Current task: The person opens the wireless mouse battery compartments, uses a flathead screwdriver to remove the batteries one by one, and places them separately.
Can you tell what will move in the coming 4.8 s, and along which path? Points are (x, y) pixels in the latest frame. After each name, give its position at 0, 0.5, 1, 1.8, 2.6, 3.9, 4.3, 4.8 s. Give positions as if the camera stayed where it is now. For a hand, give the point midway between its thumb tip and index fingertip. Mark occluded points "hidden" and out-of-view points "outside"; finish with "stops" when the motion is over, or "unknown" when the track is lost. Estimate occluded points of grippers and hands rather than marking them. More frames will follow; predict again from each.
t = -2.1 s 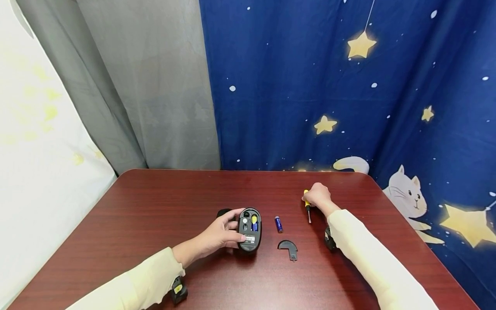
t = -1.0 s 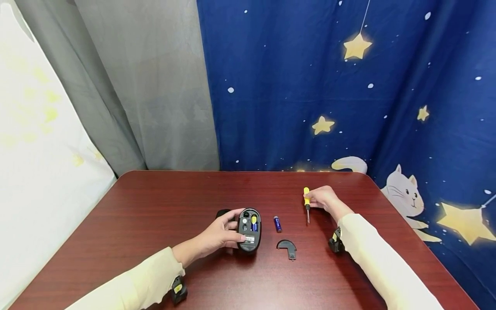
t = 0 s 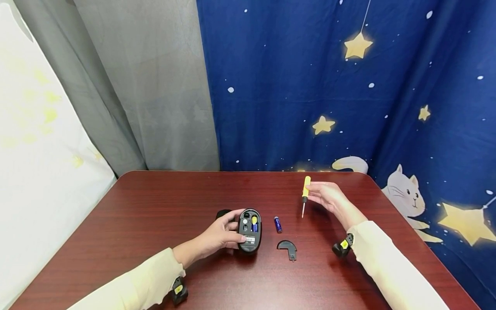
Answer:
yellow-handled flathead screwdriver: (305, 196) (296, 194) (282, 194) (272, 196) (270, 196) (263, 207) (264, 199) (265, 198)
right hand: (302, 186) (295, 182) (282, 180) (271, 182) (270, 182) (259, 199) (260, 189) (261, 184)

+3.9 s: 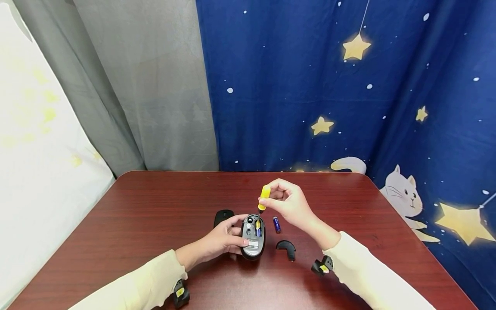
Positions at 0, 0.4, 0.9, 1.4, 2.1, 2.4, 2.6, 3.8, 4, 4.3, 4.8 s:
yellow-handled flathead screwdriver: (262, 207) (263, 199) (264, 198) (265, 202) (269, 196) (268, 198) (267, 198) (267, 200) (267, 199) (270, 194) (285, 190)
right hand: (259, 199) (259, 189) (260, 185) (260, 189) (269, 182) (267, 185) (265, 185) (266, 185) (266, 184) (269, 179) (282, 174)

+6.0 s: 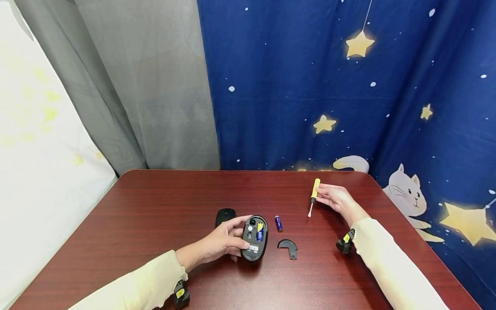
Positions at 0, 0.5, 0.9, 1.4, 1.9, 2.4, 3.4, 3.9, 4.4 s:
right hand: (313, 187) (310, 190) (308, 192) (306, 194) (306, 195) (307, 195) (312, 186) (291, 194) (270, 211)

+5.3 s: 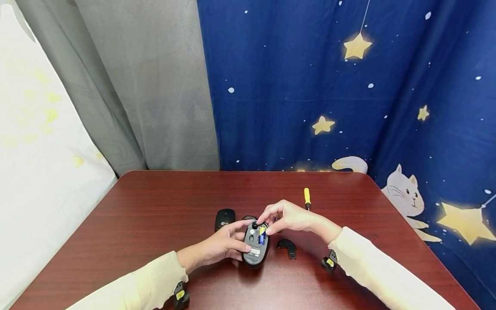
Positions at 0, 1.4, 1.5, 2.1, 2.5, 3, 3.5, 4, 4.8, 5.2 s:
gray and black wireless mouse: (256, 243) (256, 244) (256, 244) (253, 243) (253, 242) (249, 239) (248, 240) (248, 239) (251, 259) (249, 261)
blue battery with yellow tip: (263, 235) (264, 229) (265, 224) (281, 210) (293, 211) (306, 220) (318, 228) (319, 232) stops
left hand: (249, 236) (249, 237) (249, 237) (247, 237) (247, 235) (242, 232) (241, 232) (241, 233) (245, 255) (243, 260)
right hand: (258, 230) (261, 224) (262, 219) (275, 202) (285, 204) (299, 216) (311, 224) (314, 228) stops

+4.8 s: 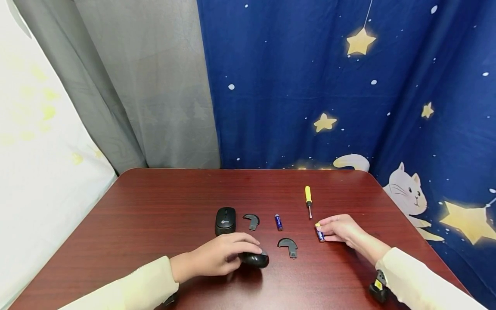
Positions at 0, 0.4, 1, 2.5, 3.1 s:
left hand: (245, 255) (244, 260) (242, 270) (234, 273) (234, 272)

